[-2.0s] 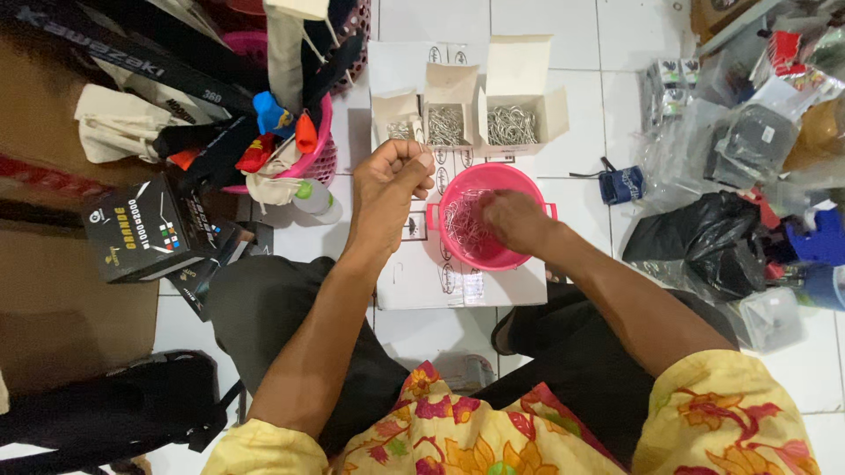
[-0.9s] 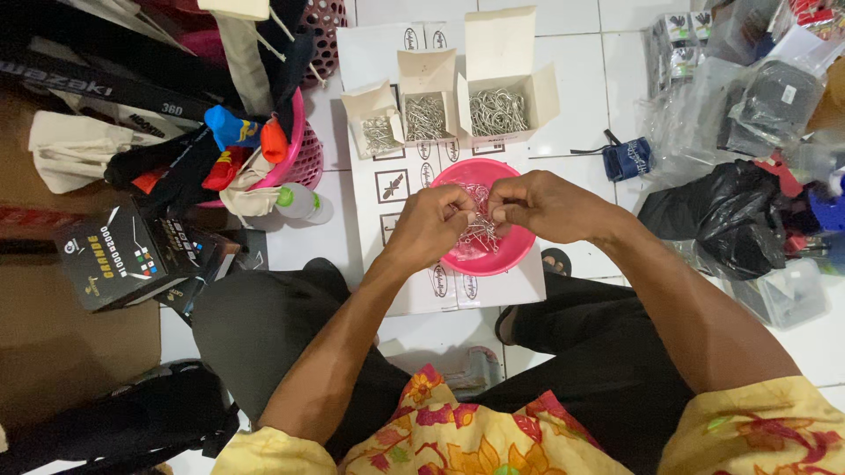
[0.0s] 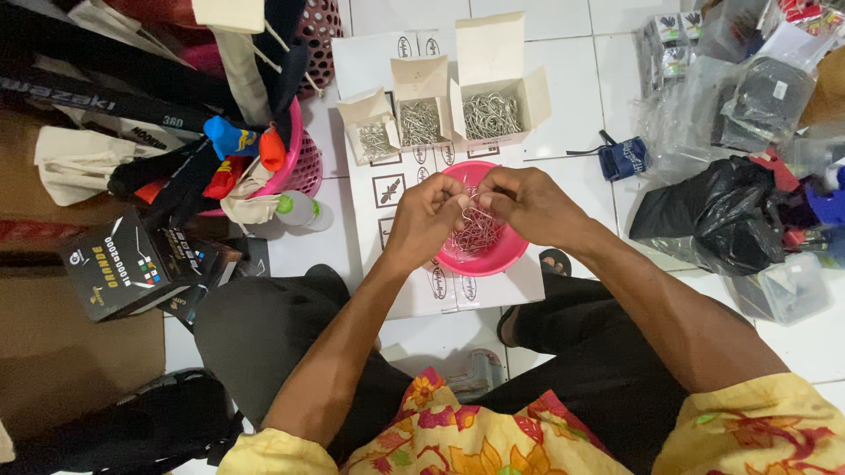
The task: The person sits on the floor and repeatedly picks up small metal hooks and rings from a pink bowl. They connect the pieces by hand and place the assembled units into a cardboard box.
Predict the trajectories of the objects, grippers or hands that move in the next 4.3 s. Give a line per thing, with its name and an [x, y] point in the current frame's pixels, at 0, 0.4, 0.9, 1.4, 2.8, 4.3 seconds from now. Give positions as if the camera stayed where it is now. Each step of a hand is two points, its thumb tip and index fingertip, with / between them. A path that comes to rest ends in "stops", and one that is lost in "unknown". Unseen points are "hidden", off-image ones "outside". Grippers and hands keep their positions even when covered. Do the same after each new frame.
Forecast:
tangled clump of metal hooks: [474, 222] [475, 218] [466, 225] [463, 229] [445, 218] [459, 218]
small bunch of silver hooks: [469, 198] [467, 198] [454, 182] [453, 177] [385, 161] [405, 161]
left hand: [461, 201]/[467, 199] [466, 201]/[466, 197] [454, 184]/[454, 184] [450, 183]/[450, 179] [386, 168]/[388, 165] [405, 169]/[407, 167]
right hand: [482, 197]/[479, 203] [484, 194]/[482, 200] [476, 198]/[472, 197] [480, 190]/[478, 190] [455, 227]/[452, 227] [480, 218]/[469, 217]

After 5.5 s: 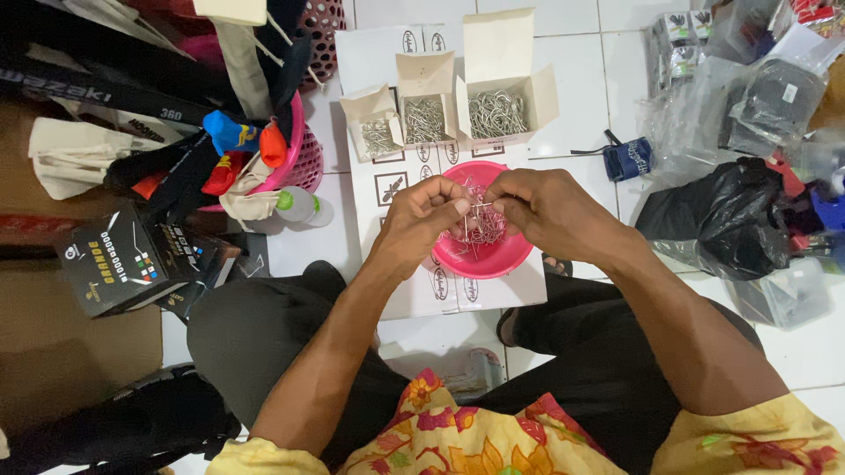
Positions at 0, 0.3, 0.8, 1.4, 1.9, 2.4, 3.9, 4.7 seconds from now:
small bunch of silver hooks: [467, 202] [464, 200] [462, 198] [459, 195] [460, 196] [472, 211] [439, 179] [405, 169]
large silver hook: hidden hidden hidden hidden [488, 197] [496, 193] [504, 159] [483, 109]
left hand: [466, 203]/[468, 201] [465, 203]/[467, 200] [462, 202]/[463, 200] [459, 194]/[462, 193] [457, 195]/[458, 193] [470, 211]/[474, 205] [440, 183]/[440, 182] [404, 173]/[403, 173]
right hand: [501, 202]/[492, 206] [501, 200]/[490, 208] [502, 197]/[490, 206] [502, 198]/[488, 207] [502, 195]/[490, 200] [522, 184]/[511, 184] [508, 166]/[499, 160] [487, 128]/[495, 126]

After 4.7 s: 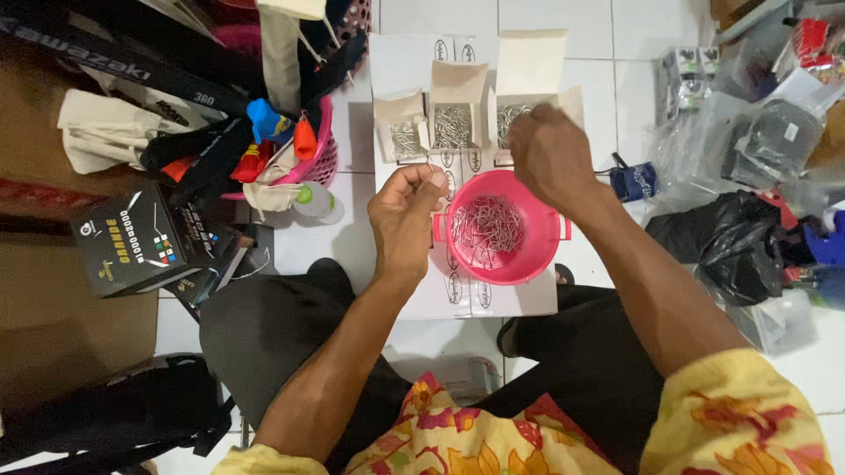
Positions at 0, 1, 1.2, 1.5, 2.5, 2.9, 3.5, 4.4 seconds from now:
tangled clump of metal hooks: [488, 227] [481, 236] [483, 234] [498, 234] [498, 232] [504, 231] [507, 230] [482, 235]
small bunch of silver hooks: [441, 173] [447, 175] [461, 184] [495, 213] [489, 215] [498, 216] [500, 213] [456, 188]
left hand: [440, 177]/[438, 177] [446, 179]/[445, 180] [461, 188]/[460, 188] [496, 219]/[495, 214] [486, 216]/[488, 213] [496, 218]/[499, 219] [499, 216]/[503, 216] [454, 191]/[459, 189]
right hand: [515, 141]/[522, 140] [496, 218]/[487, 218] [511, 213]/[499, 219] [528, 215]/[514, 219] [533, 226]/[525, 229] [535, 211]/[527, 216] [529, 202]/[519, 197] [488, 192]/[484, 193]

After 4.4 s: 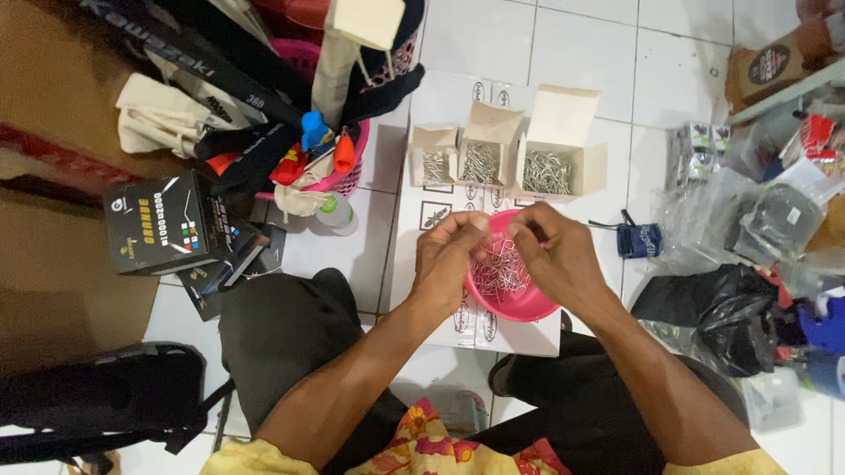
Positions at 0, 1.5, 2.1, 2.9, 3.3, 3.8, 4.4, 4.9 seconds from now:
tangled clump of metal hooks: [500, 270] [500, 270] [492, 268] [527, 268] [540, 261] [537, 264] [535, 267] [529, 270]
small bunch of silver hooks: [483, 220] [429, 170] [446, 183] [523, 245] [527, 253] [527, 246] [527, 248] [518, 262]
left hand: [482, 223]/[486, 222] [426, 176]/[431, 174] [443, 189]/[445, 186] [523, 246]/[523, 243] [528, 257]/[530, 251] [526, 249]/[527, 245] [523, 251]/[524, 250] [516, 266]/[521, 266]
right hand: [515, 229]/[511, 229] [516, 244]/[513, 246] [510, 259]/[514, 262] [547, 257]/[537, 265] [556, 239]/[548, 246] [556, 240]/[545, 247] [553, 245]/[538, 250] [548, 258]/[539, 266]

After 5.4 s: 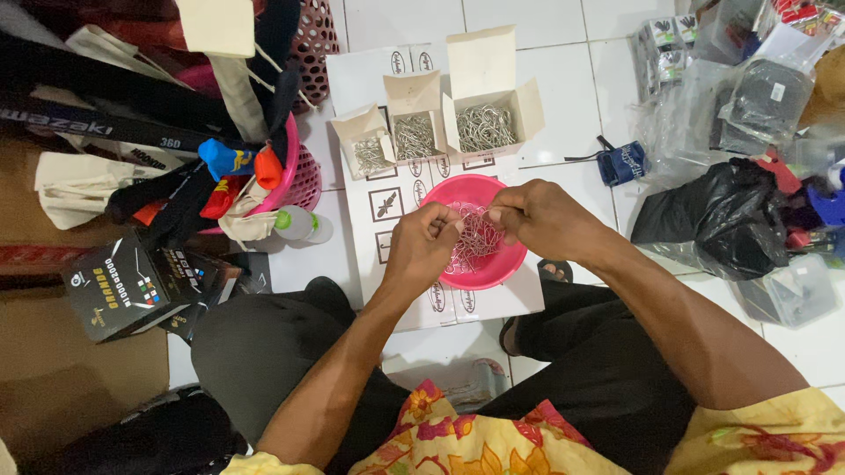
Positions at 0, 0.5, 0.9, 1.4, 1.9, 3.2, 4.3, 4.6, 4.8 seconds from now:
tangled clump of metal hooks: [475, 235] [475, 234] [469, 240] [478, 239] [476, 240] [456, 240] [456, 240] [457, 243] [450, 236]
small bunch of silver hooks: [461, 223] [461, 220] [462, 219] [467, 230] [468, 236] [396, 179] [283, 147] [337, 152] [348, 156]
left hand: [456, 225]/[461, 223] [457, 223]/[462, 220] [463, 222]/[463, 217] [465, 237]/[471, 227] [464, 243]/[470, 237] [391, 173]/[394, 168] [284, 160]/[286, 150] [338, 165]/[339, 157] [347, 167]/[350, 163]
right hand: [501, 213]/[487, 225] [494, 206]/[484, 214] [483, 220]/[476, 235] [477, 227]/[462, 212] [482, 233]/[479, 237] [469, 195]/[471, 191] [450, 215]/[453, 210] [467, 237]/[459, 230] [468, 236]/[473, 234]

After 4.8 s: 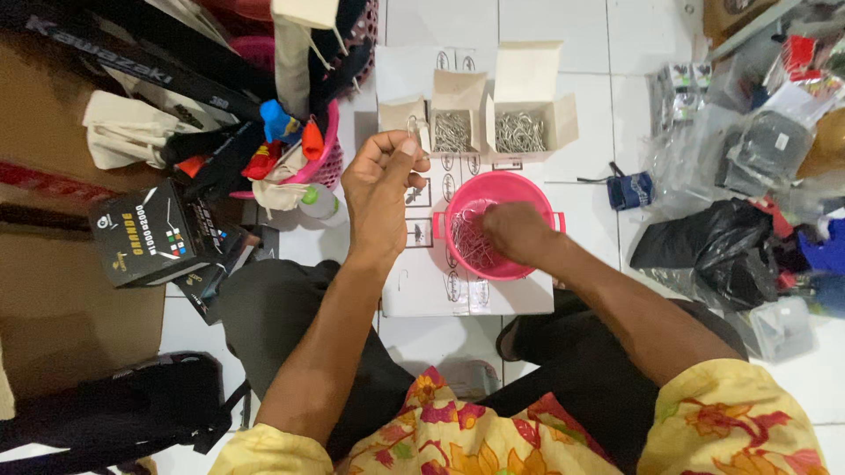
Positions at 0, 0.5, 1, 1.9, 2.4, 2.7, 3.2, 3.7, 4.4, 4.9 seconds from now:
tangled clump of metal hooks: [471, 235] [487, 233] [496, 233] [498, 235] [495, 238] [500, 241] [492, 241] [492, 241] [492, 241] hidden
small bunch of silver hooks: [412, 135] [467, 176] [496, 198] [502, 202] [499, 204] [498, 220] [496, 197] [483, 196] [398, 202] [396, 196]
left hand: [410, 144]/[411, 142] [466, 178]/[465, 177] [492, 202]/[492, 199] [499, 204]/[500, 202] [495, 207]/[495, 206] [499, 222]/[503, 219] [494, 200]/[495, 198] [482, 201]/[484, 203] [395, 202]/[399, 200] [391, 195]/[397, 196]
right hand: [491, 236]/[495, 235] [519, 215]/[513, 218] [522, 206]/[518, 219] [526, 214]/[516, 212] [517, 216]/[509, 218] [529, 207]/[526, 207] [530, 205]/[533, 208] [508, 206]/[515, 213] [432, 204]/[432, 202] [381, 220]/[382, 215]

